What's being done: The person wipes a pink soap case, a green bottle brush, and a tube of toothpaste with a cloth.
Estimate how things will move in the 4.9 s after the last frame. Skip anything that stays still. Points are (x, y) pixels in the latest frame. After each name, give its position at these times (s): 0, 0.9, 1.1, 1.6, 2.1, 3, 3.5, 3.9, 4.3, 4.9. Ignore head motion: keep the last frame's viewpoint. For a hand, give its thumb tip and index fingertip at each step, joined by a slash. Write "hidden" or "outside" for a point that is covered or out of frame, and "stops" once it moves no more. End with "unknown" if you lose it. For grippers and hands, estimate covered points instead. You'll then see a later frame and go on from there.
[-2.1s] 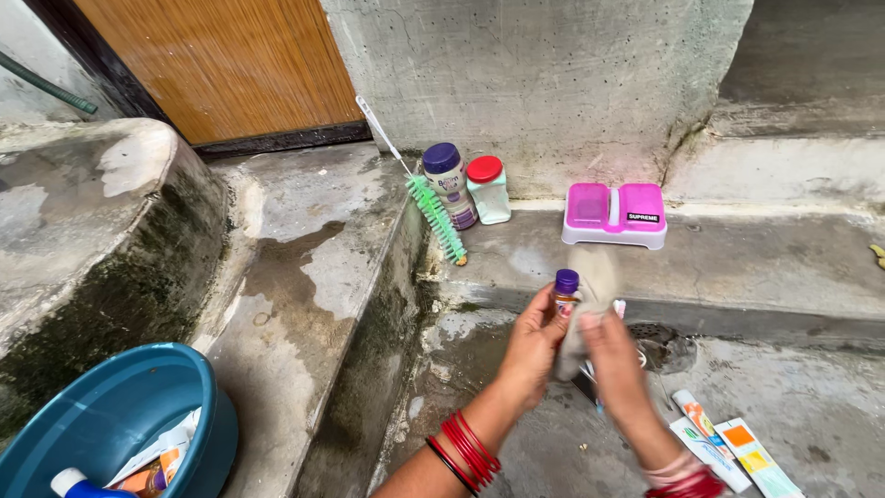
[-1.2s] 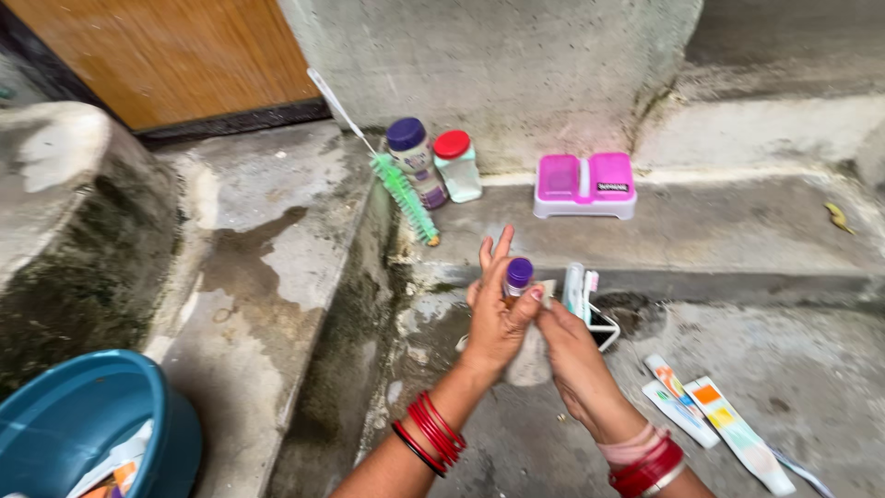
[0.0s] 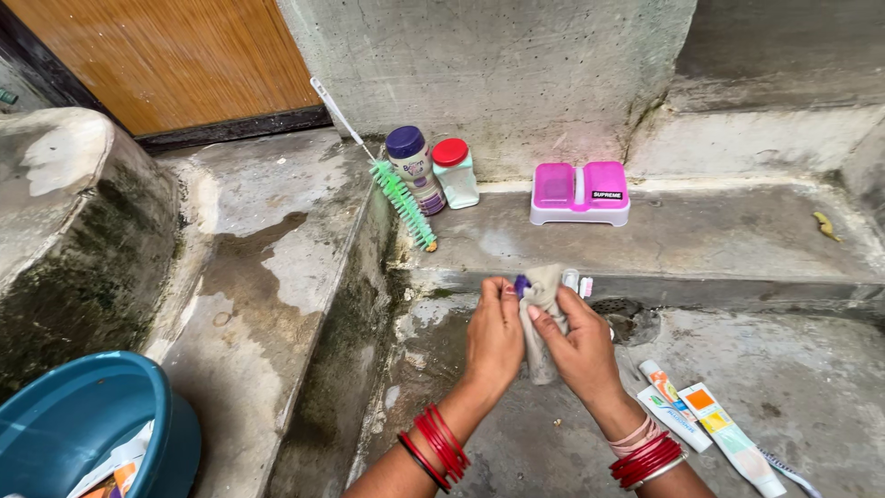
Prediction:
small orange bottle with purple cap: (520, 293) (524, 277) (511, 282) (507, 282) (492, 286) (535, 337) (543, 307) (484, 276) (534, 293) (528, 298)
beige cloth: (542, 315) (540, 346) (552, 338) (535, 309) (516, 308) (577, 305) (574, 268) (516, 287) (527, 377) (544, 353)
left hand: (510, 286)/(511, 291) (518, 265)/(527, 240) (503, 259)/(517, 242) (531, 268)/(526, 246) (514, 270)/(522, 226) (567, 300)/(580, 293) (573, 284)/(563, 242) (507, 247)/(499, 216) (582, 281)/(573, 249) (551, 269)/(544, 233)
right hand: (533, 310)/(534, 289) (539, 313)/(538, 299) (552, 301)/(558, 288) (523, 315)/(548, 276) (521, 336)/(521, 277) (591, 273)/(594, 263) (577, 285)/(550, 267) (527, 320)/(527, 290) (550, 303)/(524, 295) (555, 296)/(538, 274)

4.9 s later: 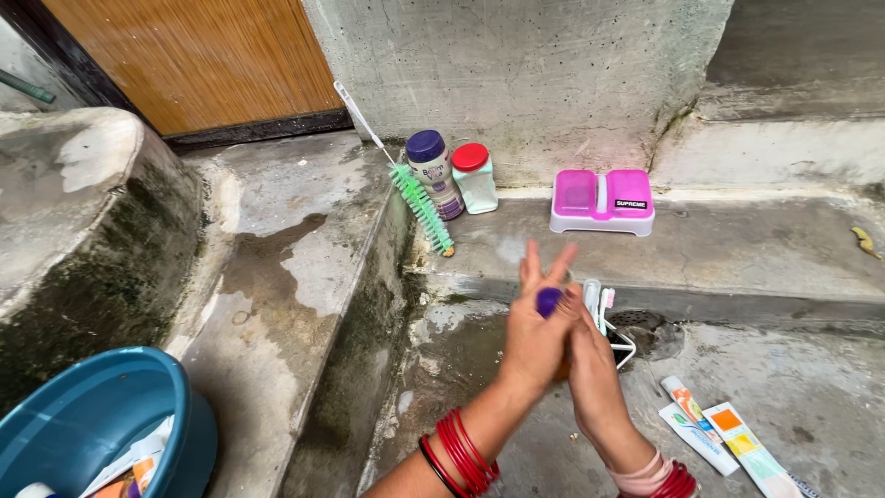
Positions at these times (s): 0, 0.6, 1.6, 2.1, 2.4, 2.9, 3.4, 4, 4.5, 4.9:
small orange bottle with purple cap: (550, 311) (531, 303) (556, 331) (543, 326) (540, 323) (546, 328) (649, 294) (590, 199) (543, 180) (539, 188)
beige cloth: (564, 368) (547, 411) (596, 357) (568, 382) (570, 350) (553, 369) (511, 332) (527, 268) (523, 263) (504, 280)
left hand: (576, 282)/(570, 246) (577, 289)/(563, 257) (557, 359)/(547, 281) (552, 345)/(504, 262) (565, 346)/(564, 292) (563, 353)/(536, 306) (484, 287)/(479, 291) (509, 236)/(503, 240) (516, 263)/(523, 238) (526, 276)/(525, 260)
right hand: (578, 310)/(560, 286) (561, 324)/(535, 315) (619, 297)/(593, 299) (575, 314)/(553, 315) (587, 304)/(571, 296) (551, 340)/(540, 300) (665, 287)/(671, 273) (608, 190)/(601, 178) (551, 172)/(546, 164) (536, 179)/(538, 171)

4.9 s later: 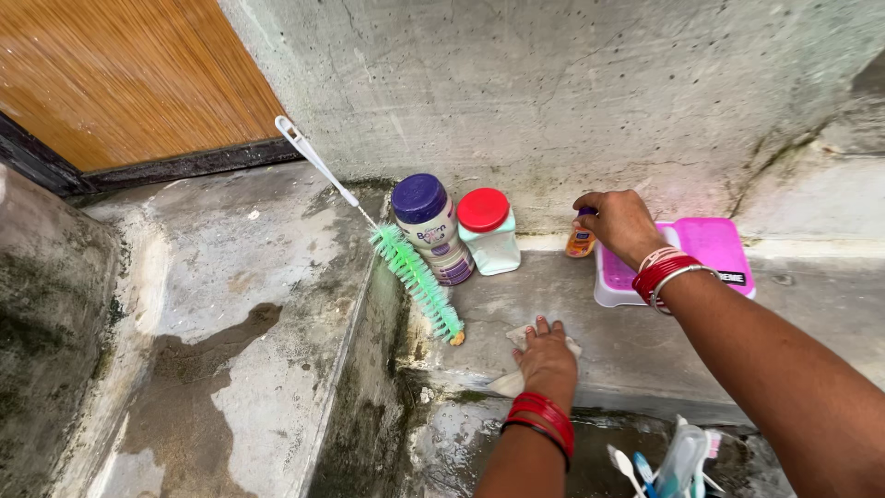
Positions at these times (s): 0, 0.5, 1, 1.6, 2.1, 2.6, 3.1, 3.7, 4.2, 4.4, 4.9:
beige cloth: (530, 353) (533, 349) (535, 352) (534, 348) (531, 348) (540, 337) (599, 337) outside outside outside outside
clear jar with red lid: (488, 232) (488, 232) (488, 232) (499, 224) (498, 225) (519, 246) stops
left hand: (562, 350)/(557, 323) (567, 347)/(560, 316) (569, 345)/(562, 316) (568, 341)/(562, 314) (563, 342)/(560, 313) (547, 334)/(546, 300) (580, 318)/(599, 308) outside outside outside outside
right hand: (576, 222)/(578, 208) (575, 228)/(578, 212) (540, 207)/(538, 183) (501, 231)/(494, 186) (498, 236)/(497, 180) (532, 331)/(534, 295) (578, 361)/(601, 284) outside outside outside outside

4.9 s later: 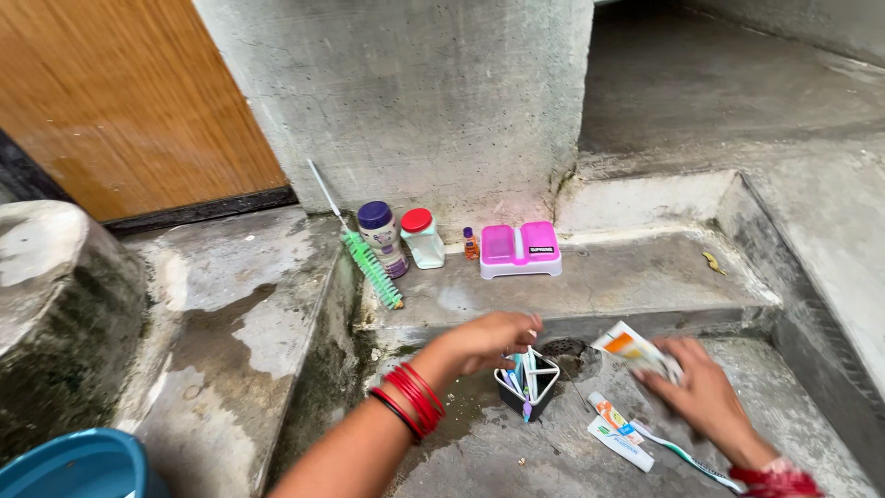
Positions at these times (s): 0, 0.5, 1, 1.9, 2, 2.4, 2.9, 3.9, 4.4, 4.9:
beige cloth: (671, 369) (478, 293) (435, 304) (466, 323) (465, 336) (464, 351) (458, 310) (466, 365) (395, 316) (416, 322)
large white toothpaste tube: (635, 350) (419, 335) (440, 357) (408, 364) (406, 367) (411, 332) (411, 343) (394, 360) (411, 348) (408, 341)
left hand: (533, 324)/(537, 332) (415, 301)/(430, 289) (426, 327)/(435, 313) (439, 333)/(449, 316) (442, 338)/(450, 326) (425, 339)/(422, 313) (433, 340)/(439, 315) (424, 354)/(423, 336) (378, 307)/(391, 288) (374, 303)/(393, 286)
right hand: (642, 379)/(654, 353) (464, 306)/(443, 260) (433, 295)/(436, 276) (448, 300)/(437, 276) (442, 321)/(444, 309) (435, 313)/(440, 314) (439, 285)/(434, 289) (421, 307)/(432, 297) (387, 340)/(375, 287) (400, 323)/(422, 286)

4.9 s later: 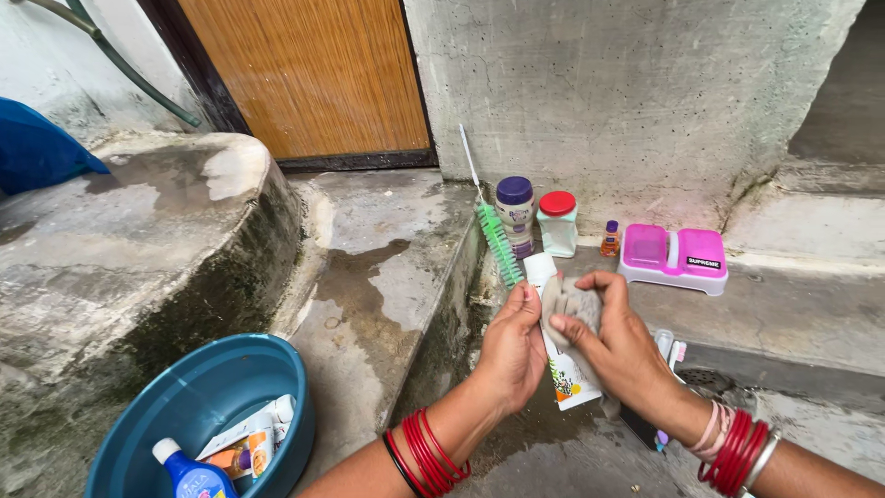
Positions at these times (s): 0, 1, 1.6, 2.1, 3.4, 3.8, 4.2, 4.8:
beige cloth: (573, 318) (663, 259) (562, 315) (579, 300) (550, 377) (563, 329) (558, 352) (602, 355)
large white toothpaste tube: (559, 336) (548, 309) (547, 306) (550, 330) (528, 319) (548, 351) (545, 337) (544, 327)
left hand: (528, 287)/(550, 274) (557, 343)/(558, 288) (559, 341)/(562, 292) (553, 351)/(577, 307) (533, 315)/(548, 286) (546, 369)/(576, 297) (535, 365)/(562, 293) (534, 361)/(556, 276)
right hand: (556, 316)/(585, 281) (650, 280)/(695, 222) (555, 328)/(555, 301) (570, 306)/(574, 281) (539, 420)/(529, 380) (569, 325)/(573, 302) (549, 350)/(550, 326) (590, 340)/(589, 320)

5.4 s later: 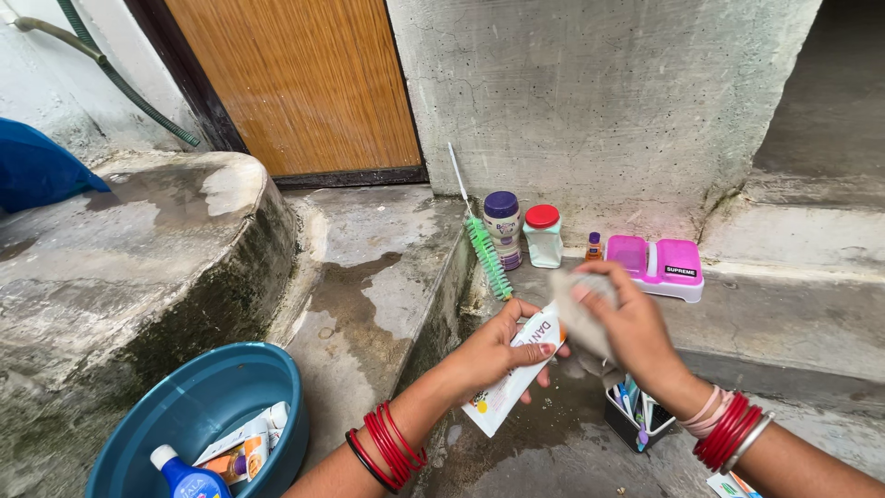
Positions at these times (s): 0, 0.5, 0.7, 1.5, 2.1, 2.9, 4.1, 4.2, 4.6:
beige cloth: (584, 313) (597, 356) (591, 345) (589, 352) (597, 352) (580, 344) (581, 276) (568, 292) (569, 298)
large white toothpaste tube: (519, 367) (556, 347) (559, 336) (541, 332) (541, 324) (525, 382) (525, 316) (525, 327) (521, 338)
left hand: (551, 346)/(545, 324) (556, 365)/(554, 327) (553, 355)/(552, 325) (545, 346)/(549, 335) (542, 345)/(540, 333) (570, 363)/(575, 344) (498, 291)/(557, 286) (521, 322)/(553, 290) (525, 347)/(547, 304)
right hand: (581, 297)/(578, 275) (570, 299)/(564, 303) (572, 291)/(567, 289) (580, 314)/(566, 290) (579, 298)/(568, 289) (569, 323)/(572, 294) (577, 329)/(562, 286) (581, 327)/(560, 285) (549, 341)/(529, 287)

